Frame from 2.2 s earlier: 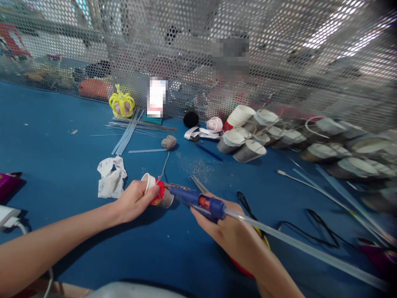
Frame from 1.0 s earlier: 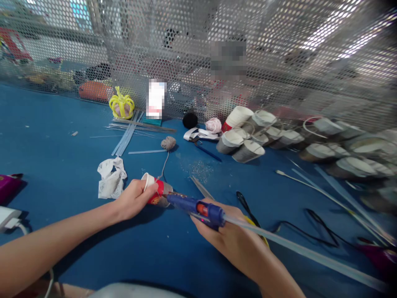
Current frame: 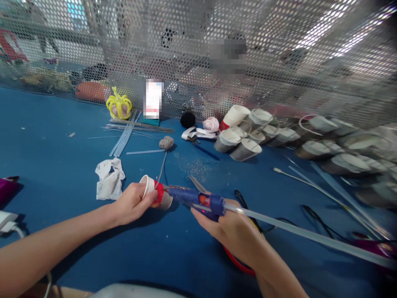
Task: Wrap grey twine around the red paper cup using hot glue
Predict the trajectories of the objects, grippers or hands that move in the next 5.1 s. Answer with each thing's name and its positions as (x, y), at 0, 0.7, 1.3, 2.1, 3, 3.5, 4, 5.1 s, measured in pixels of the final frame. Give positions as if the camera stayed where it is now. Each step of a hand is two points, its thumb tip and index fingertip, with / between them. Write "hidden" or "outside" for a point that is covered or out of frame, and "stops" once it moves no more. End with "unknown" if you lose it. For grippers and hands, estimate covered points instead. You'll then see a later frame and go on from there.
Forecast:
red paper cup partly wrapped in twine: (158, 194) (157, 191) (157, 190) (157, 192) (159, 194) (158, 193) (158, 193) (153, 184)
blue hot glue gun: (200, 200) (198, 205) (196, 210) (200, 202) (199, 199) (200, 204) (200, 208) (206, 173)
left hand: (156, 192)/(153, 207) (156, 185)/(152, 202) (156, 183)/(152, 200) (156, 189)/(151, 204) (157, 192)/(149, 207) (158, 188)/(151, 204) (157, 187)/(155, 203) (152, 177)/(151, 190)
right hand: (198, 208)/(192, 209) (197, 212)/(200, 218) (197, 217)/(201, 224) (199, 208)/(194, 210) (195, 206)/(200, 214) (197, 209)/(202, 218) (197, 212)/(198, 216) (205, 173)/(204, 187)

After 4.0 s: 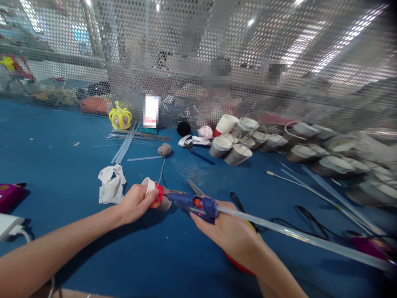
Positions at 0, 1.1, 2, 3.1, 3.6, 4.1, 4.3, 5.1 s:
red paper cup partly wrapped in twine: (158, 195) (153, 186) (160, 202) (159, 211) (161, 212) (160, 211) (161, 212) (156, 215)
blue hot glue gun: (195, 203) (200, 173) stops
left hand: (157, 189)/(155, 205) (152, 180)/(151, 193) (157, 205)/(153, 217) (160, 198)/(152, 212) (159, 205)/(146, 219) (157, 213)/(148, 227) (158, 216)/(150, 229) (166, 209)/(162, 212)
right hand: (194, 210)/(195, 215) (200, 175)/(200, 188) (166, 178)/(158, 190) (171, 181)/(170, 186) (167, 185)/(168, 192) (162, 188)/(168, 198) stops

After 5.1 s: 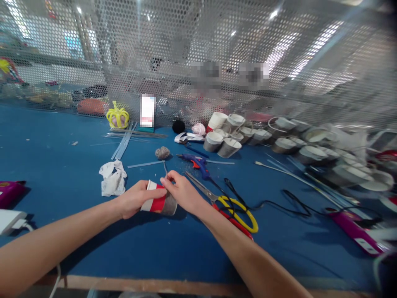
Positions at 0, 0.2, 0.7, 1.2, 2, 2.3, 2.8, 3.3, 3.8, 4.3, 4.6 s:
red paper cup partly wrapped in twine: (159, 199) (161, 198) (163, 200) (163, 198) (162, 200) (162, 197) (159, 193) (164, 198) (164, 196) (156, 186) (156, 183)
blue hot glue gun: (198, 162) (198, 162) (198, 162) (198, 162) (198, 162) (198, 162) (203, 149) (193, 170) (186, 176) (197, 184) (194, 188)
ball of grey twine: (163, 153) (163, 153) (162, 153) (165, 129) (162, 131) stops
left hand: (169, 193)/(165, 198) (168, 199)/(163, 201) (168, 204)/(162, 208) (166, 202)/(161, 206) (167, 202)/(158, 206) (168, 198)/(165, 202) (164, 192)/(160, 197) (167, 197)/(160, 206) (169, 189)/(162, 200) (158, 184)/(152, 196) (158, 187)/(157, 195)
right hand: (162, 179)/(167, 186) (163, 178)/(168, 185) (172, 158)/(169, 156) (168, 137)/(169, 132) (150, 139)/(149, 139) (196, 154)/(198, 159) (203, 162)/(203, 157) (184, 181)/(174, 182) (177, 186)/(168, 178) (190, 194)/(194, 204) (188, 199)/(195, 207)

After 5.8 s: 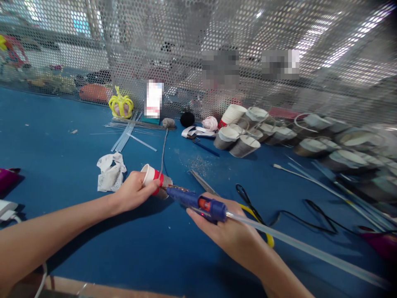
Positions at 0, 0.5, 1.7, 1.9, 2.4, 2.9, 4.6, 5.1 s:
blue hot glue gun: (200, 203) (200, 202) (202, 198) (203, 202) (203, 193) (203, 190) (205, 200) (204, 197)
left hand: (159, 181)/(163, 194) (158, 181)/(161, 194) (157, 185)/(155, 197) (159, 187)/(163, 198) (158, 188)/(152, 200) (159, 190)/(146, 202) (159, 188)/(162, 200) (159, 187)/(159, 200)
right hand: (192, 207)/(200, 216) (192, 207)/(200, 214) (194, 205)/(200, 209) (197, 209)/(199, 213) (194, 202)/(208, 215) (194, 198)/(206, 213) (196, 206)/(207, 220) (194, 208)/(209, 221)

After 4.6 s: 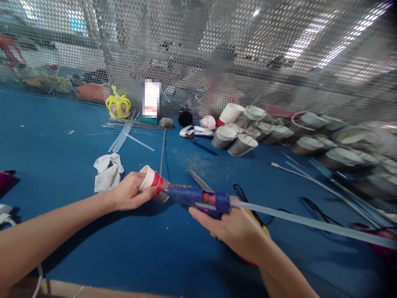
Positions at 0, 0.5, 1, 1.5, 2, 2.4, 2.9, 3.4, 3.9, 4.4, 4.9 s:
blue hot glue gun: (201, 199) (200, 197) (201, 196) (199, 187) (200, 191) (198, 201) (199, 190) (195, 185) (214, 158) (213, 163) (212, 167)
left hand: (156, 188)/(159, 200) (156, 187)/(156, 200) (155, 189)/(153, 201) (155, 189)/(143, 201) (154, 188)/(145, 200) (155, 187)/(160, 198) (154, 188)/(145, 200) (154, 188)/(144, 198) (155, 188)/(144, 199) (155, 190)/(148, 200) (153, 180)/(141, 192)
right hand: (193, 206)/(204, 219) (191, 208)/(205, 221) (193, 207)/(205, 221) (191, 197)/(196, 208) (192, 203)/(203, 219) (192, 207)/(202, 221) (191, 199)/(202, 213) (188, 194)/(193, 204) (209, 162)/(210, 171) (181, 155)/(183, 167) (171, 159)/(172, 164)

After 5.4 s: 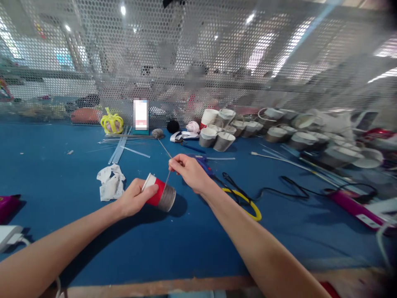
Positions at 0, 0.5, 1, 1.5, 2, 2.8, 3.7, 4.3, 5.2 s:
red paper cup partly wrapped in twine: (159, 193) (160, 193) (160, 194) (167, 187) (171, 183) (173, 185) (172, 185) (172, 185) (168, 180)
bundle of thin grey wires: (131, 138) (131, 138) (131, 138) (131, 138) (131, 138) (134, 136) (129, 136) (115, 140) (115, 140)
left hand: (157, 184)/(148, 199) (156, 191)/(144, 205) (156, 200)/(150, 213) (158, 207)/(160, 201) (142, 145)/(142, 141) (140, 140)/(140, 137) (136, 140)/(136, 137) (155, 141)/(156, 133) (166, 169)/(161, 182)
right hand: (169, 161)/(171, 167) (164, 169)/(165, 174) (162, 173)/(162, 181) (167, 167)/(169, 175) (174, 162)/(176, 171) (176, 162)/(175, 172) (175, 163)/(175, 172) (174, 164)/(174, 172) (175, 160)/(178, 167)

